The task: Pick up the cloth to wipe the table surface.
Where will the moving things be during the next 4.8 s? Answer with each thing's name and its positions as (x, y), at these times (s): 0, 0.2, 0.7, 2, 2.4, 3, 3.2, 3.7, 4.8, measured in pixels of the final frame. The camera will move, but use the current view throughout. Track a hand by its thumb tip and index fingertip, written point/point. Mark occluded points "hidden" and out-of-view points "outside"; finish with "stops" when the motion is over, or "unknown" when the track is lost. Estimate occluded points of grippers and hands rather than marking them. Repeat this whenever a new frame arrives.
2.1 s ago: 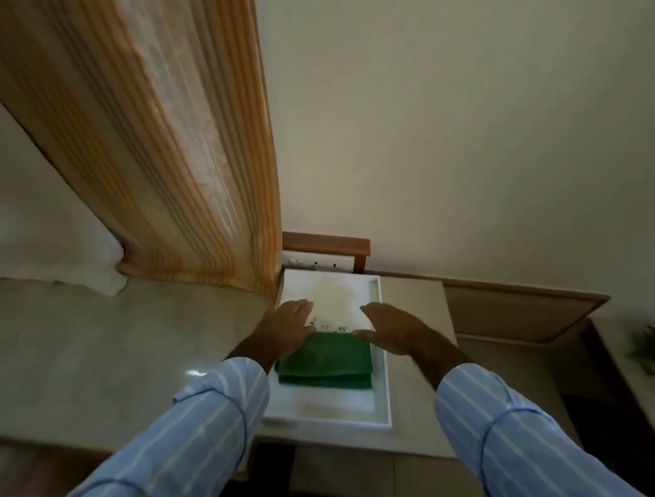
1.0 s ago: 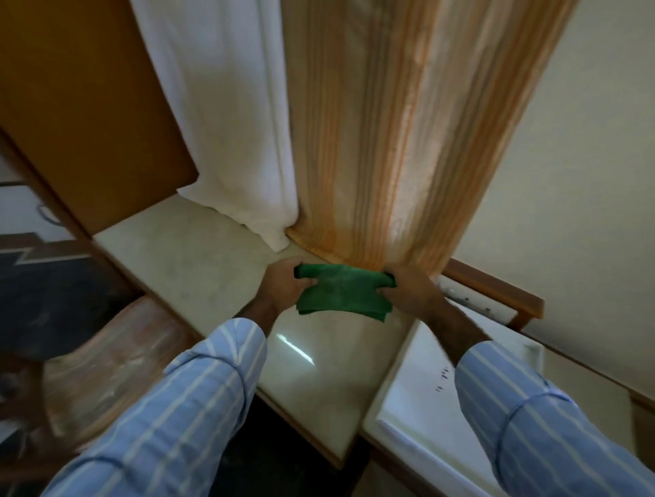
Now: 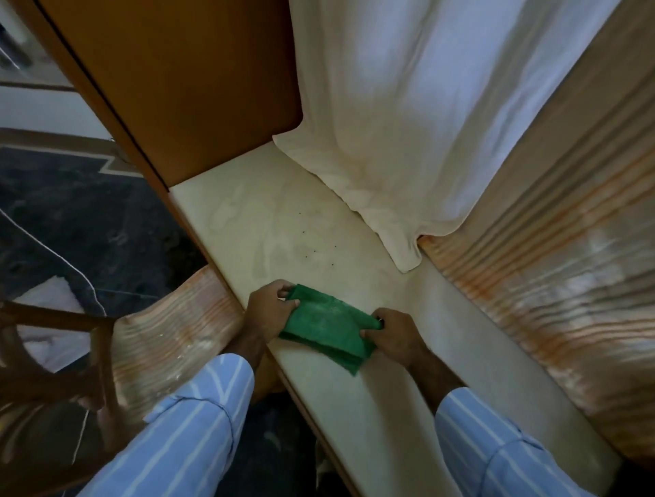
folded green cloth: (330, 327) (320, 313) (335, 310) (297, 250) (305, 278) (325, 265) (317, 264) (321, 240) (319, 255)
left hand: (297, 303)/(295, 290) (298, 286)/(297, 273) (353, 313)/(335, 288) (309, 252)/(300, 235) (316, 281)/(309, 263) (343, 274)/(340, 253) (333, 273)/(327, 252) (336, 246)/(331, 227) (333, 261)/(326, 240)
right hand: (364, 334)/(369, 330) (342, 322)/(359, 328) (373, 282)/(373, 264) stops

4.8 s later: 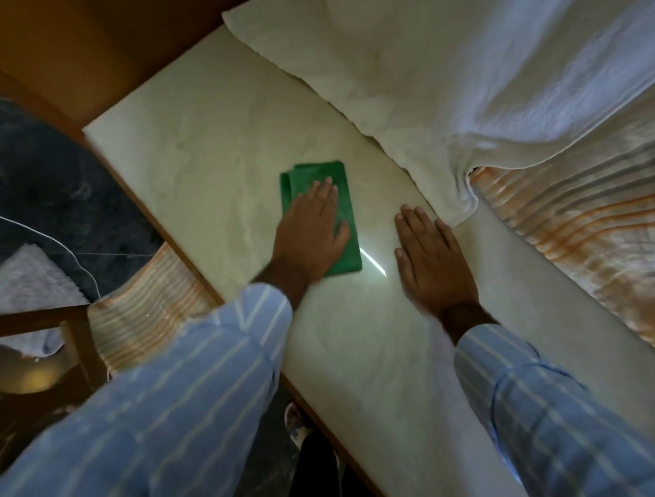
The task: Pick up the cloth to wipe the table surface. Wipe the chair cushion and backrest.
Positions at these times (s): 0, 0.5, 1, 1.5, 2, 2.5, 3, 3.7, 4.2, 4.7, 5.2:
folded green cloth: (321, 218) (334, 251) (313, 198) (323, 255) (263, 243) (129, 319) (148, 318) (138, 292) (208, 376) (123, 311) (199, 405)
left hand: (343, 224)/(330, 190) (352, 251)/(348, 226) (338, 202)/(312, 175) (310, 217)/(285, 186) (227, 225)/(217, 229) (89, 332)/(92, 326) (118, 335)/(119, 332) (136, 304)/(138, 288) (205, 387)/(215, 379) (115, 325)/(119, 307) (194, 421)/(203, 406)
right hand: (402, 248)/(404, 214) (403, 247)/(406, 214) (402, 249)/(404, 214) (349, 281)/(364, 259) (299, 243)/(307, 249) (147, 315)/(156, 292) (172, 305)/(177, 299) (166, 266)/(156, 256) (160, 272)/(157, 257) (161, 285)/(153, 275) (158, 286)/(146, 274)

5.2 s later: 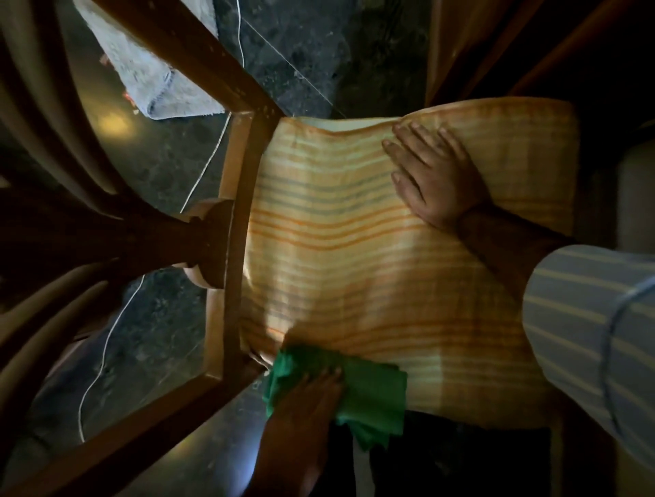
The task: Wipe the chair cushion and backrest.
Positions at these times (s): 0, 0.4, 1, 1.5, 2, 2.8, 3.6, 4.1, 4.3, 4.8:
folded green cloth: (338, 392) (333, 206) (389, 443) (347, 230) (349, 254) (238, 156) hidden outside outside outside
left hand: (326, 418)/(340, 395) (312, 233)/(328, 207) (349, 405)/(363, 366) (331, 251)/(346, 229) (328, 244)/(309, 207) (59, 94)/outside unknown
right hand: (395, 170)/(389, 136) (396, 171)/(389, 136) (397, 171)/(388, 137) (398, 171)/(388, 139) (365, 232)/(381, 211) (338, 100)/(316, 112) unknown

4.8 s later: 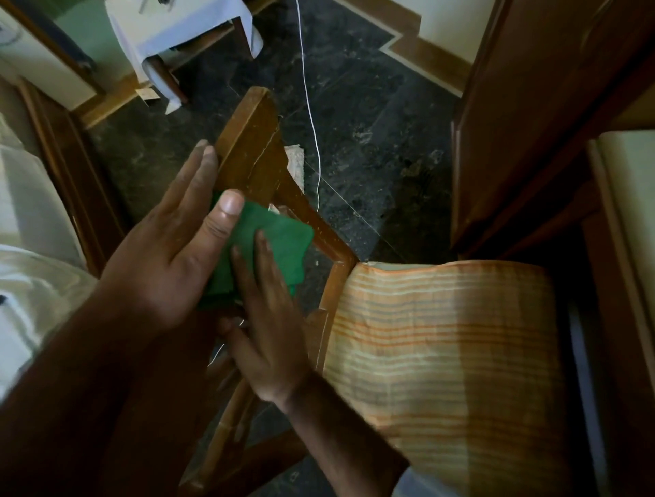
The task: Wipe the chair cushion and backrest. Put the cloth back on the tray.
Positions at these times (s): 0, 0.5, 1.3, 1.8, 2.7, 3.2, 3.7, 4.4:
folded green cloth: (310, 216) (296, 203) (295, 226) (304, 230) (561, 332) hidden hidden hidden
left hand: (227, 199)/(220, 140) (239, 204)/(209, 133) (276, 190)/(252, 122) (298, 181)/(280, 163) (479, 215)/(490, 234) unknown

